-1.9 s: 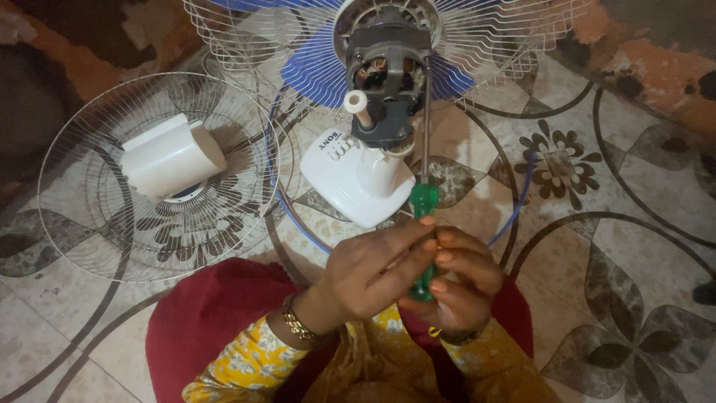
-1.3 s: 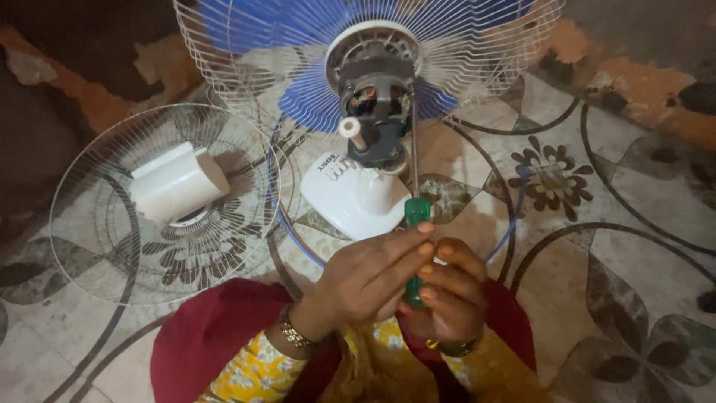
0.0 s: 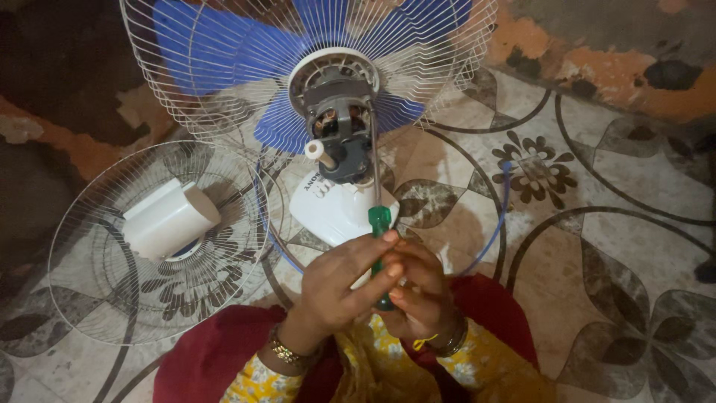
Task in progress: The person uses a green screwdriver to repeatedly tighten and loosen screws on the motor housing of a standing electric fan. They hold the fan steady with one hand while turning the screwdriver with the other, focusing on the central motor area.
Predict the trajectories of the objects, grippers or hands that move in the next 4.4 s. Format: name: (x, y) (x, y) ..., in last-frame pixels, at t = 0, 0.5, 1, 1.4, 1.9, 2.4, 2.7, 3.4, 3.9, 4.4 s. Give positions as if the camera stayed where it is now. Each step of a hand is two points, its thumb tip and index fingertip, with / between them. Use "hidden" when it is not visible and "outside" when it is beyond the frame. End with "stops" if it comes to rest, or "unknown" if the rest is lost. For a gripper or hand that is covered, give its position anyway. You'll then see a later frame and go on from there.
green-handled screwdriver: (379, 217) (379, 218) (390, 251) (376, 238) (434, 247) (440, 239) (452, 229) (408, 262) (413, 219) (405, 213)
electric fan with blue blades: (338, 114) (338, 114) (338, 114) (338, 114) (338, 114) (344, 109) (354, 108) (351, 107) (358, 101) (348, 106)
left hand: (389, 276)/(397, 260) (387, 284)/(396, 257) (388, 271)/(383, 241) (387, 288)/(388, 281) (353, 228)/(303, 178) (373, 232)/(353, 175) (322, 190)/(284, 152) (217, 177)/(181, 163) (239, 170)/(173, 167) (367, 231)/(362, 197)
right hand: (374, 297)/(395, 289) (366, 310)/(398, 282) (385, 286)/(405, 269) (375, 296)/(391, 244) (419, 256)/(416, 225) (426, 248)/(438, 236) (448, 247)/(460, 231) (406, 285)/(407, 273) (411, 244)/(431, 238) (402, 234)/(415, 231)

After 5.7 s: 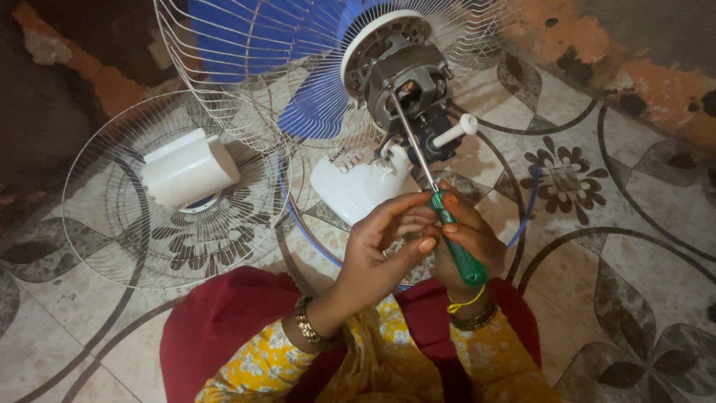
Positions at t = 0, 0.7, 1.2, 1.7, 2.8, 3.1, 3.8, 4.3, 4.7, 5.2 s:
green-handled screwdriver: (440, 200) (434, 197) (426, 194) (430, 196) (463, 190) (481, 193) (478, 197) (455, 199) (439, 190) (431, 183)
left hand: (431, 246)/(427, 197) (437, 253)/(474, 245) (438, 251)/(440, 239) (368, 162)/(344, 104) (402, 192)/(377, 118) (412, 196)/(391, 122) (414, 197)/(390, 121) (423, 205)/(388, 118) (414, 180)/(391, 116) (387, 135)/(383, 106)
right hand: (428, 231)/(445, 226) (424, 233)/(460, 204) (423, 282)/(482, 245) (428, 256)/(465, 236) (505, 272)/(521, 235) (519, 251)/(529, 228) (504, 251)/(528, 249) (478, 292)/(510, 247) (477, 252)/(483, 204) (453, 197)/(408, 199)

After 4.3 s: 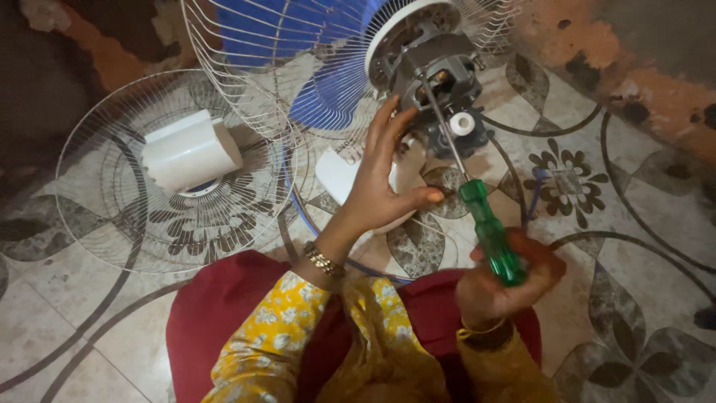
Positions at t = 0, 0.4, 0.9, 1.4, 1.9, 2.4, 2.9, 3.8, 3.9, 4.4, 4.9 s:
green-handled screwdriver: (473, 193) (461, 182) (453, 175) (448, 188) (452, 189) (443, 190) (440, 193) (435, 193) stops
electric fan with blue blades: (437, 73) (431, 75) (431, 66) (430, 69) (433, 67) (432, 64) (429, 65) (423, 69) (422, 69) (426, 73) (420, 68)
left hand: (441, 196)/(412, 109) (433, 172)/(413, 108) (407, 127)/(404, 98) (418, 130)/(421, 133) (422, 131)/(421, 143) (424, 128)/(430, 138) (416, 116)/(429, 134) (419, 118)/(430, 136) (421, 119)/(426, 139) (421, 118)/(433, 136) (415, 116)/(417, 115)
right hand: (493, 281)/(522, 242) (497, 243)/(501, 199) (473, 189)/(430, 189) (456, 211)/(454, 181) (454, 215)/(461, 173) (448, 234)/(417, 221) (485, 223)/(421, 227) (437, 236)/(415, 223) (460, 226)/(427, 210) (429, 226)/(417, 209) (425, 216)/(417, 202)

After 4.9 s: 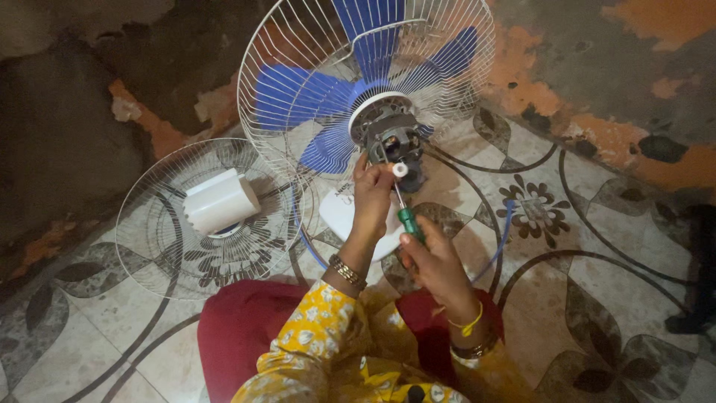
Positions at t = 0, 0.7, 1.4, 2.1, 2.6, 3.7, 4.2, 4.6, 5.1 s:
green-handled screwdriver: (406, 216) (424, 209) (447, 216) (439, 215) (413, 220) (408, 227) stops
left hand: (391, 165)/(394, 165) (404, 175)/(402, 177) (434, 216)/(446, 197) (428, 220)/(435, 199) (416, 210)/(422, 199) (408, 222)/(420, 197) (409, 228)/(415, 205) stops
right hand: (400, 233)/(397, 226) (435, 228)/(448, 221) (445, 233)/(483, 212) (441, 230)/(457, 212) (411, 260)/(445, 227) (406, 259)/(416, 239) (399, 260)/(415, 241) stops

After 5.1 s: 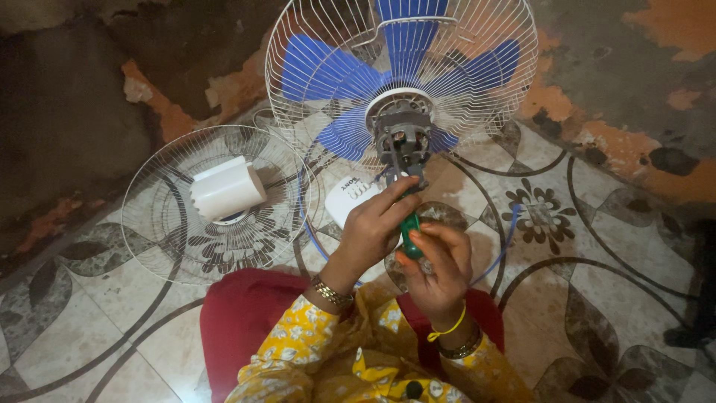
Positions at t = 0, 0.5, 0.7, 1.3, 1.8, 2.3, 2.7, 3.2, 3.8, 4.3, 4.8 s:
green-handled screwdriver: (409, 224) (409, 223) (408, 224) (407, 217) (404, 223) (401, 230) (396, 222) (396, 220) (410, 198) (396, 214) (416, 213)
left hand: (412, 218)/(416, 197) (410, 215)/(416, 199) (409, 212)/(415, 198) (405, 206)/(406, 192) (402, 218)/(410, 199) (402, 221)/(409, 197) (403, 217)/(402, 195) (401, 209)/(402, 192) (343, 147)/(334, 129) (371, 150)/(401, 162) (379, 148)/(422, 156)
right hand: (395, 253)/(414, 233) (397, 251)/(413, 232) (396, 249)/(412, 232) (391, 244)/(411, 232) (391, 250)/(419, 237) (393, 253)/(398, 237) (386, 249)/(405, 235) (391, 250)/(403, 237) (433, 238)/(434, 215) (419, 229)/(383, 225) (427, 232)/(403, 220)

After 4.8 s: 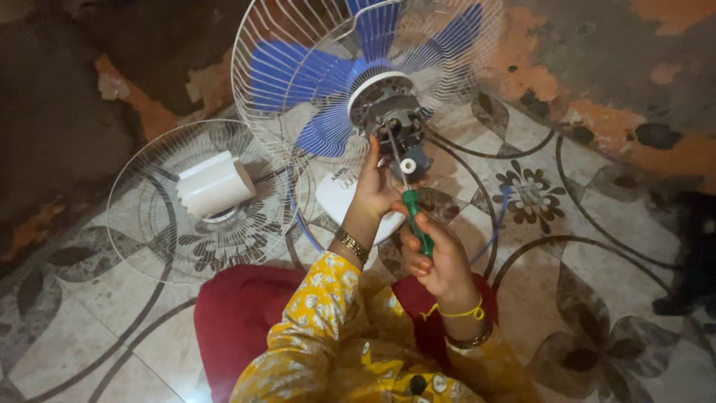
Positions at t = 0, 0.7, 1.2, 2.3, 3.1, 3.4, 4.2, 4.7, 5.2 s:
green-handled screwdriver: (411, 199) (412, 199) (414, 197) (414, 199) (421, 194) (429, 190) (410, 190) (411, 183) (404, 210)
left hand: (370, 138)/(414, 144) (372, 139)/(405, 141) (373, 139)/(405, 144) (375, 139)/(408, 145) (374, 137)/(403, 142) (379, 153)/(385, 157) (393, 151)/(392, 166) (387, 142)/(397, 158) (369, 130)/(359, 95)
right hand: (423, 217)/(398, 207) (424, 215)/(400, 208) (425, 215)/(402, 206) (424, 215)/(402, 206) (422, 214)/(433, 206) (433, 215)/(436, 200) (407, 224)/(407, 232) (419, 219)/(423, 205) (415, 236)/(404, 202)

